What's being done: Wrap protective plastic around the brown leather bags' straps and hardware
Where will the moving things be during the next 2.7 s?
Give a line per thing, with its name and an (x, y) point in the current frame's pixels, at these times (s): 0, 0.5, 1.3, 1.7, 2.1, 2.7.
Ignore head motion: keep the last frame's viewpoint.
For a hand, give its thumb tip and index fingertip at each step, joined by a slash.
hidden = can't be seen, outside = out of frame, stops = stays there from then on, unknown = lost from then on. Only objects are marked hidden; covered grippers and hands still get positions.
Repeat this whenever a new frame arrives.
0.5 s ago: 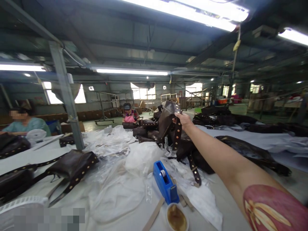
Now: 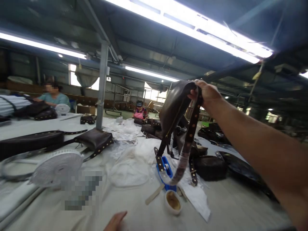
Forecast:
brown leather studded bag: (166, 142) (127, 184) (128, 189) (125, 184) (129, 188) (136, 182)

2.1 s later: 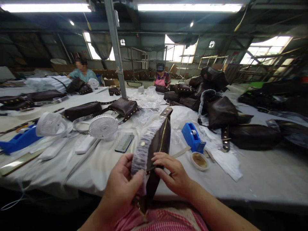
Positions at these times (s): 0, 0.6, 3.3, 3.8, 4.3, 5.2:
brown leather studded bag: (158, 146) (164, 142) hidden hidden (170, 141) (157, 147)
small clear plastic sleeve: hidden hidden hidden hidden (185, 140) (175, 141)
left hand: (144, 168)/(140, 156) (163, 157)/(167, 152) unknown
right hand: (158, 170)/(153, 167) (165, 150)/(163, 154) (198, 127)/(200, 126) (202, 125)/(203, 124) (190, 138)/(186, 141) (178, 140)/(180, 146)

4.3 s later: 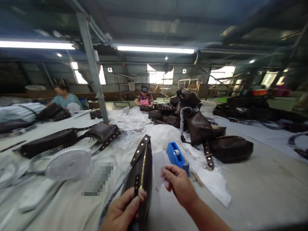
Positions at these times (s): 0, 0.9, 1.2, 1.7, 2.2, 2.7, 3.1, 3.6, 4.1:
brown leather studded bag: (140, 178) (122, 193) (120, 193) (118, 196) (119, 198) (117, 196) (120, 196) (126, 189) (128, 185)
small clear plastic sleeve: (160, 172) (144, 180) (142, 182) (137, 189) (128, 211) (108, 215) outside (116, 224) (117, 222)
left hand: (141, 198)/(144, 202) (133, 212)/(132, 230) (133, 211)/outside (130, 217)/(136, 223) outside/(123, 210) (86, 213)/(106, 212) outside outside (117, 228)/outside
right hand: (164, 168)/(162, 172) (145, 180)/(151, 185) (143, 182)/(147, 189) (134, 202)/(135, 207) (124, 230)/outside (117, 230)/outside outside (124, 223)/outside (122, 225)/(120, 230)

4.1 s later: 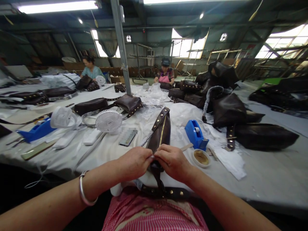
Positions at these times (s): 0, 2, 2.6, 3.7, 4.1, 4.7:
brown leather studded bag: (160, 137) (162, 140) (159, 140) (164, 137) (165, 135) (166, 135)
small clear plastic sleeve: (153, 156) (157, 157) (161, 157) (158, 155) (157, 154) (159, 157)
left hand: (154, 159)/(149, 166) (159, 157)/(154, 168) (160, 164)/(159, 172) (160, 156)/(156, 158) (157, 154)/(153, 160) (157, 162)/(154, 170)

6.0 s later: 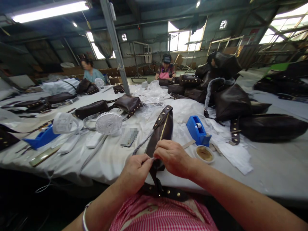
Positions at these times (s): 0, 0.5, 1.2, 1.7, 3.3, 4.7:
brown leather studded bag: (161, 135) (160, 137) (155, 139) (153, 141) (152, 142) (158, 143)
small clear plastic sleeve: (153, 158) (150, 156) (143, 145) (144, 141) stops
left hand: (153, 159)/(150, 171) (149, 155)/(147, 162) (133, 136)/(136, 138) (148, 148)/(151, 146) unknown
right hand: (159, 155)/(157, 160) (164, 168)/(153, 163) (152, 154)/(151, 161) (149, 155)/(149, 162) (153, 196)/(148, 183) outside/(158, 209)

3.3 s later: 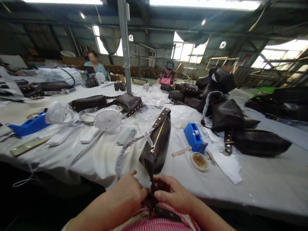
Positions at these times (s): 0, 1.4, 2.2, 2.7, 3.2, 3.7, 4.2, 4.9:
brown leather studded bag: (156, 142) (173, 143) (170, 140) (166, 141) (160, 144) (163, 149) (157, 146) (163, 144)
right hand: (155, 197)/(149, 185) outside/(171, 207) (232, 208)/(217, 211) (231, 209)/(214, 210) (182, 173)/(175, 160) (169, 133)/(170, 123) (175, 124)/(176, 122) (157, 143)/(155, 123)

